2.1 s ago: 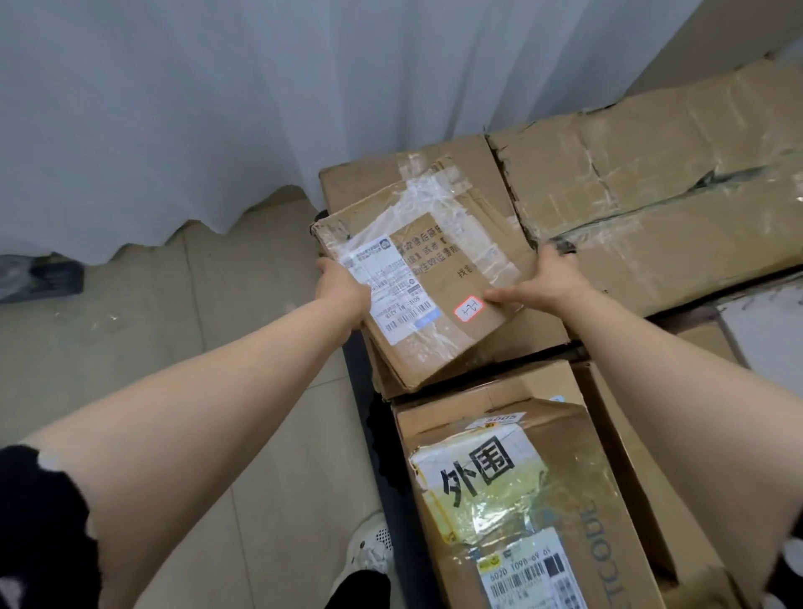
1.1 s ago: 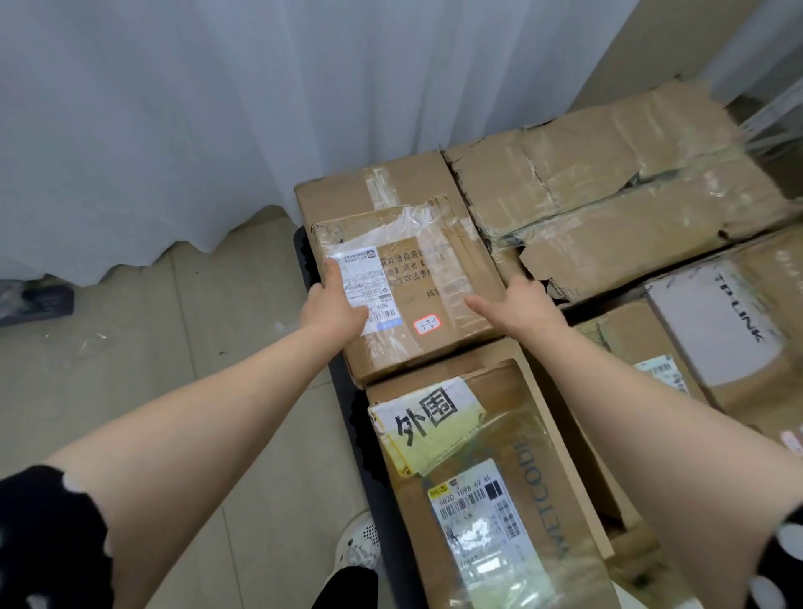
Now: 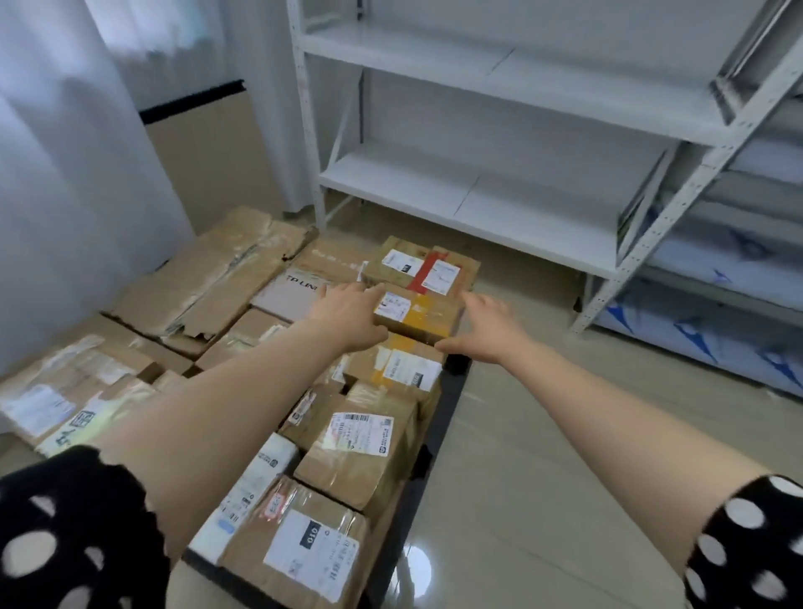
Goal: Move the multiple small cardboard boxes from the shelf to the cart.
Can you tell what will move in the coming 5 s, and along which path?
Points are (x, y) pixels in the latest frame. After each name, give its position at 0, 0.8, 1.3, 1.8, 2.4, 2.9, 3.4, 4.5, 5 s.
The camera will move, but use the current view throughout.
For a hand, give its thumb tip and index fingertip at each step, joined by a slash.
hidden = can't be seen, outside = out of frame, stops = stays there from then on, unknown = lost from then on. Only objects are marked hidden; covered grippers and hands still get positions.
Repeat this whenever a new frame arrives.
left hand: (385, 324)/(386, 278) outside outside outside outside outside outside outside outside
right hand: (428, 343)/(455, 290) outside outside outside outside outside outside outside outside

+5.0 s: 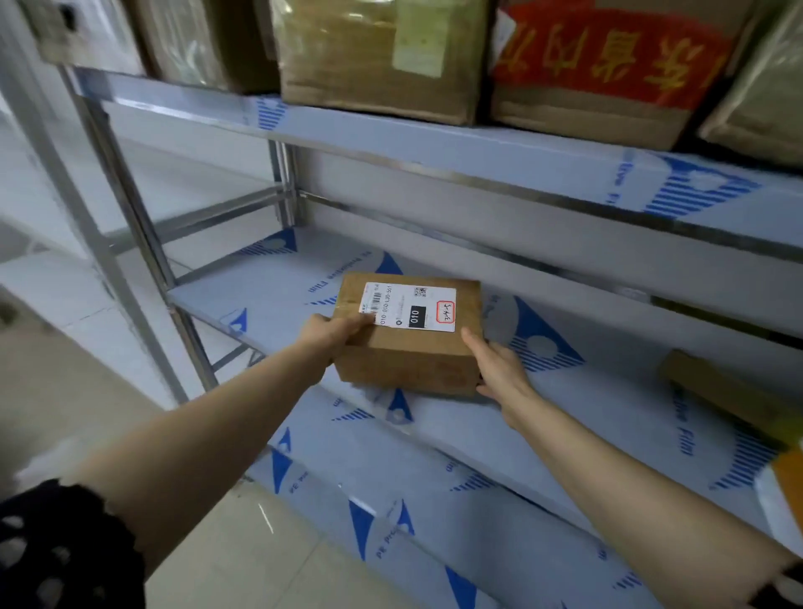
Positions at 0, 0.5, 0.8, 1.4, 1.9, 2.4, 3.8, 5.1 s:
small brown box with 010 label: (409, 330) (54, 347) outside outside outside hidden outside outside
left hand: (374, 310)/(345, 323) outside outside outside unknown
right hand: (462, 330)/(460, 344) (78, 328)/(92, 340) outside outside outside unknown

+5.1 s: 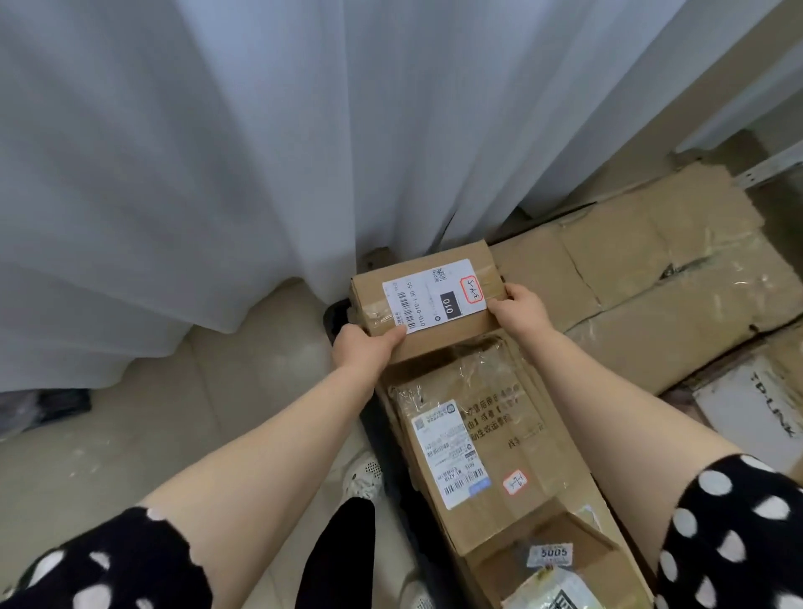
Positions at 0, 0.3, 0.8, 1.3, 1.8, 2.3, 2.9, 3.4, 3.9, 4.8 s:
small brown box with 010 label: (429, 300) (434, 316) (420, 322) (423, 319) stops
left hand: (402, 324)/(375, 331) (414, 346)/(390, 353) (396, 351)/(376, 353) (397, 347)/(376, 347) (700, 550)/(656, 427) outside unknown
right hand: (489, 303)/(483, 296) (487, 309)/(497, 298) (468, 316)/(484, 302) (487, 340)/(505, 301) (764, 597)/outside outside unknown

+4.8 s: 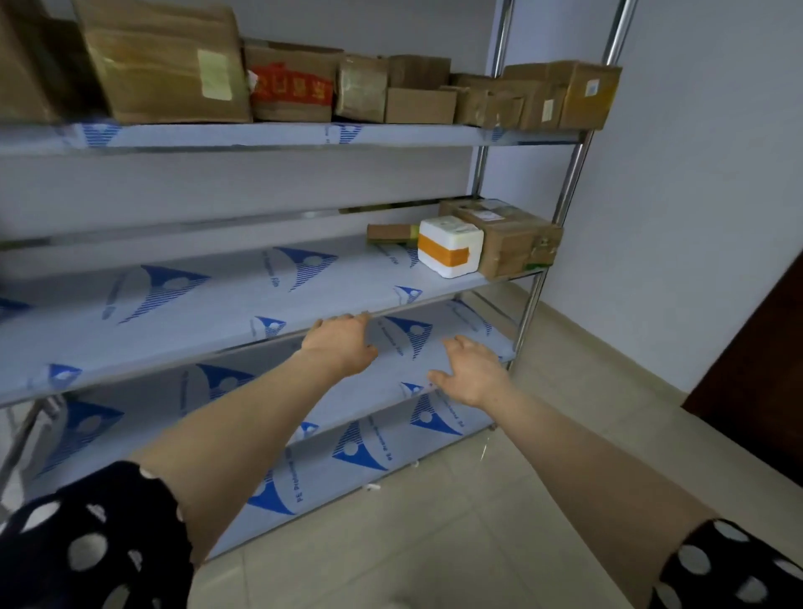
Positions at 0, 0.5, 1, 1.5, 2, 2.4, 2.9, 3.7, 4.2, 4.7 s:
white foam box with orange tape: (449, 246) (449, 246) (449, 246) (450, 242) (456, 235) (448, 239) (390, 248) (70, 470) outside hidden
left hand: (373, 344)/(365, 310) (452, 255)/(444, 237) (474, 243)/(470, 224) (483, 236)/(469, 231) (473, 234)/(469, 242) (462, 242)/(455, 241) (413, 247)/(399, 250) (104, 486)/(68, 508) outside unknown
right hand: (428, 368)/(444, 333) (490, 270)/(498, 259) (528, 234)/(536, 226) (509, 222)/(499, 214) (481, 239)/(471, 228) (481, 235)/(472, 223) (419, 242)/(412, 233) (108, 449)/(117, 439) outside outside

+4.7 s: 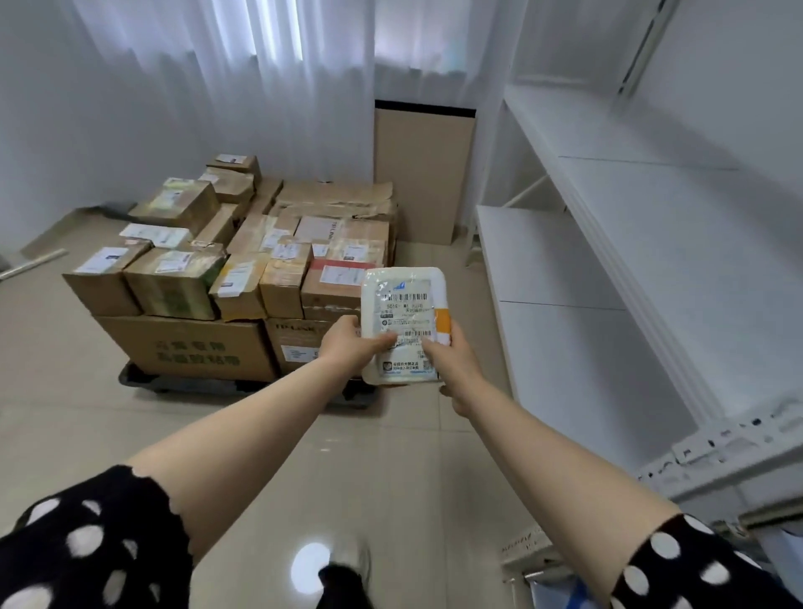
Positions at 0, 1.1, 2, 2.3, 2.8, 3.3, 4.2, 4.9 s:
white foam box with orange tape: (405, 324) (387, 170) (364, 216) (364, 220) (360, 206) (360, 206) hidden hidden
left hand: (402, 332)/(380, 328) (372, 170)/(353, 170) (347, 220)/(342, 224) (347, 227)/(342, 231) (351, 211)/(342, 208) (403, 176)/(407, 159) (671, 393)/(758, 377) unknown
right hand: (424, 341)/(425, 321) (399, 187)/(401, 179) (378, 219)/(378, 222) (380, 221)/(380, 226) (383, 207)/(388, 211) (425, 178)/(447, 179) (696, 434)/outside unknown

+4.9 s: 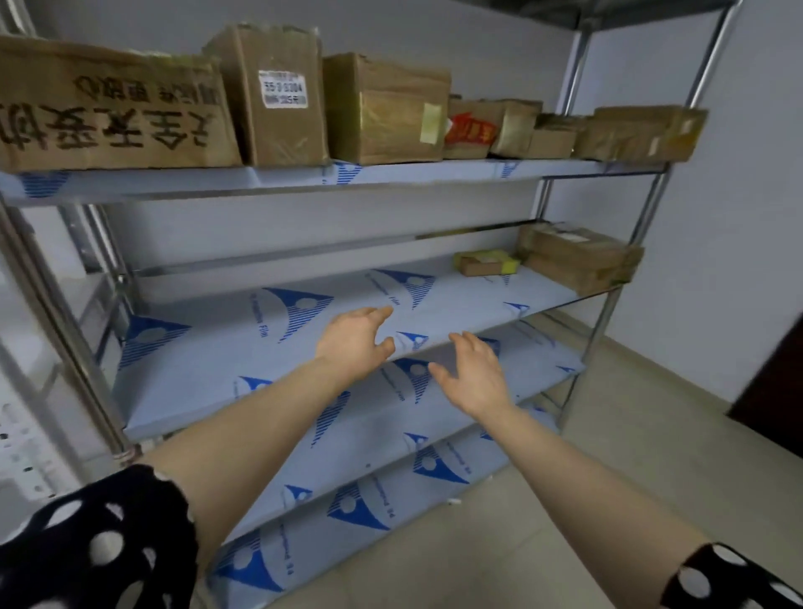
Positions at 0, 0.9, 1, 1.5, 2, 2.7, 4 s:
flat cardboard box with yellow-green tape: (486, 262) (486, 262) (486, 262) (480, 266) (472, 274) (479, 288) outside
left hand: (391, 335)/(387, 300) (497, 269)/(488, 258) (499, 267)/(489, 258) (492, 259)/(482, 260) (476, 258)/(468, 262) (489, 279)/(491, 272) outside
right hand: (430, 360)/(452, 331) (530, 282)/(534, 277) (532, 277)/(534, 273) (532, 258)/(528, 260) (515, 259)/(513, 263) (532, 272)/(528, 276) outside

